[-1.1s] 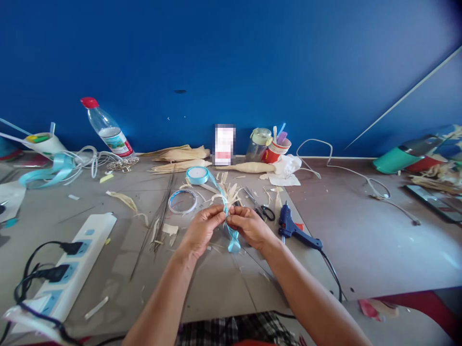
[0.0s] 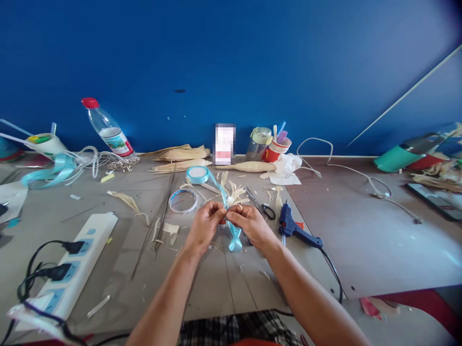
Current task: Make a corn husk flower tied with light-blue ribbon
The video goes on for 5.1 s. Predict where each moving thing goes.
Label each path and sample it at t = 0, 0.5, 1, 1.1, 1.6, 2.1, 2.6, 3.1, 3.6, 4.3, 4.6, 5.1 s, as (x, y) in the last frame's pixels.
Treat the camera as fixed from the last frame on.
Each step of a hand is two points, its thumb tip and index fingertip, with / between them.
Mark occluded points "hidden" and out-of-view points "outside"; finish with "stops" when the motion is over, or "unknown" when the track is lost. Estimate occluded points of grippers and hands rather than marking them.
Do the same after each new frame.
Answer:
right hand: (226, 213)/(228, 221) (235, 204)/(239, 216) (231, 209)/(231, 214) (230, 211)/(226, 211) (226, 212)/(223, 211) (225, 213)/(222, 213) (228, 209)/(228, 212) (228, 212)/(226, 211) (233, 210)/(231, 216) (245, 197)/(246, 211) (242, 204)/(239, 201) (241, 201)/(243, 210)

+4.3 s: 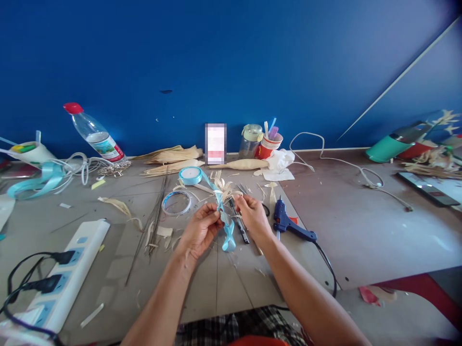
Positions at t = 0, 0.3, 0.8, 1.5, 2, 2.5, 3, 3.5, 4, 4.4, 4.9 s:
left hand: (223, 213)/(217, 210) (220, 211)/(216, 207) (218, 208)/(213, 202) (224, 210)/(224, 207) (221, 208)/(221, 209) (213, 204)/(213, 207) (221, 210)/(220, 208) (224, 209)/(224, 208) (219, 207)/(218, 207) (218, 206)/(216, 206) (222, 210)/(222, 203)
right hand: (236, 196)/(238, 210) (233, 203)/(231, 200) (232, 200)/(234, 210) (230, 200)/(230, 199) (234, 198)/(235, 200) (231, 200)/(233, 203) (232, 200)/(234, 202) (226, 204)/(229, 205) (222, 209)/(224, 207) (223, 209)/(223, 207) (228, 204)/(229, 204)

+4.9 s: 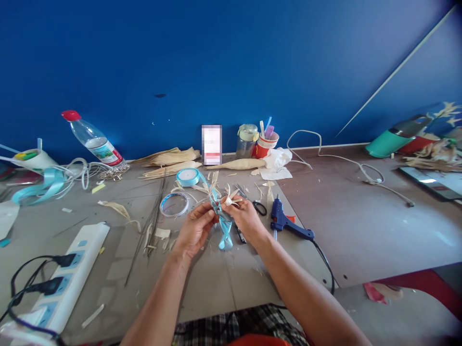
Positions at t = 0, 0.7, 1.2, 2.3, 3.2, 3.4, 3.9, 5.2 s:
left hand: (216, 212)/(216, 205) (213, 211)/(211, 211) (212, 208)/(215, 205) (218, 214)/(215, 215) (213, 208)/(210, 213) (213, 208)/(212, 213) (217, 211)/(215, 214) (206, 206)/(208, 207)
right hand: (222, 205)/(223, 205) (219, 209)/(220, 209) (221, 207)/(221, 207) (220, 208)/(222, 204) (238, 199)/(238, 187) (228, 205)/(222, 201) (221, 210)/(214, 207) (222, 203)/(219, 202)

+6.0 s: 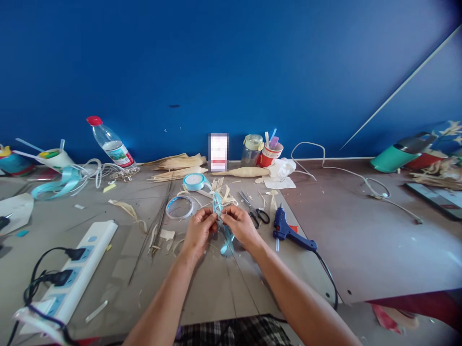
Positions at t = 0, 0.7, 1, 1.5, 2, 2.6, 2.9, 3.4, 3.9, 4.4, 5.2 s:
corn husk flower sprig with light-blue ribbon: (218, 207) (219, 204) (223, 202) (227, 199) (224, 199) (222, 204) (218, 206) (221, 204) (220, 204) (224, 205) (226, 209)
left hand: (218, 214)/(217, 214) (217, 212)/(213, 214) (213, 210)/(209, 209) (216, 208)/(214, 219) (212, 208)/(213, 205) (220, 210)/(221, 211) (218, 209)/(220, 213) (221, 210)/(216, 213) (220, 211)/(216, 214) stops
right hand: (221, 216)/(221, 217) (223, 213)/(223, 213) (229, 208)/(230, 211) (233, 206)/(233, 209) (230, 208)/(229, 211) (226, 215)/(223, 217) (226, 215)/(222, 220) (226, 216)/(224, 219) (225, 215)/(222, 220) (226, 211)/(225, 208) (226, 213)/(224, 210)

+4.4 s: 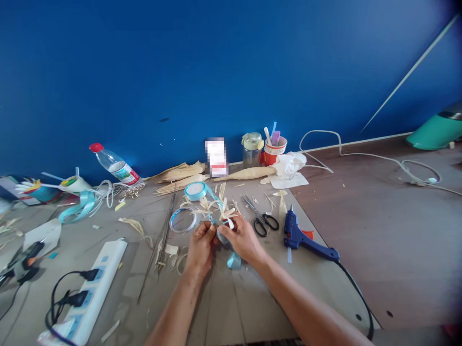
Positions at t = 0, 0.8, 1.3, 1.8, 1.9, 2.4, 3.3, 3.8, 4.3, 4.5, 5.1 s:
corn husk flower sprig with light-blue ribbon: (219, 219) (221, 223) (222, 223) (227, 225) (227, 225) (225, 225) (232, 237) (231, 236) (224, 228) (218, 225) (215, 223)
left hand: (217, 225)/(216, 231) (218, 225)/(216, 230) (216, 226)/(215, 231) (224, 228)/(223, 237) (225, 230)/(224, 237) (223, 228)/(222, 236) (233, 237)/(227, 244) (230, 234)/(224, 241) (218, 225)/(216, 231) (213, 223)/(211, 225) (214, 224)/(215, 222)
right hand: (220, 227)/(221, 222) (221, 228)/(220, 225) (248, 208)/(233, 201) (228, 218)/(230, 228) (226, 223)/(230, 230) (223, 231)/(227, 234) (228, 227)/(232, 232) (229, 219)/(229, 229) (233, 212)/(229, 213) (234, 210)/(228, 213) (213, 231)/(214, 227)

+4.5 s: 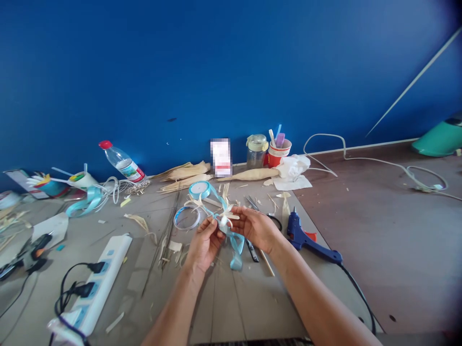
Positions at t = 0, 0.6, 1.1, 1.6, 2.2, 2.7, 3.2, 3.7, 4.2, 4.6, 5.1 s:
left hand: (218, 221)/(216, 222) (219, 221)/(220, 219) (220, 224)/(219, 223) (222, 225)/(219, 223) (225, 228)/(224, 225) (225, 225)/(225, 228) (224, 226)/(225, 231) (224, 228)/(224, 232) (212, 220)/(215, 218) (207, 221)/(209, 218) (207, 219)/(209, 219)
right hand: (239, 208)/(233, 211) (219, 228)/(219, 224) (222, 224)/(223, 228) (221, 226)/(225, 230) (223, 225)/(227, 228) (222, 225)/(225, 229) (224, 223)/(226, 225) (223, 224)/(225, 226) (221, 228)/(224, 233) (219, 234)/(220, 239) (218, 238)/(221, 242)

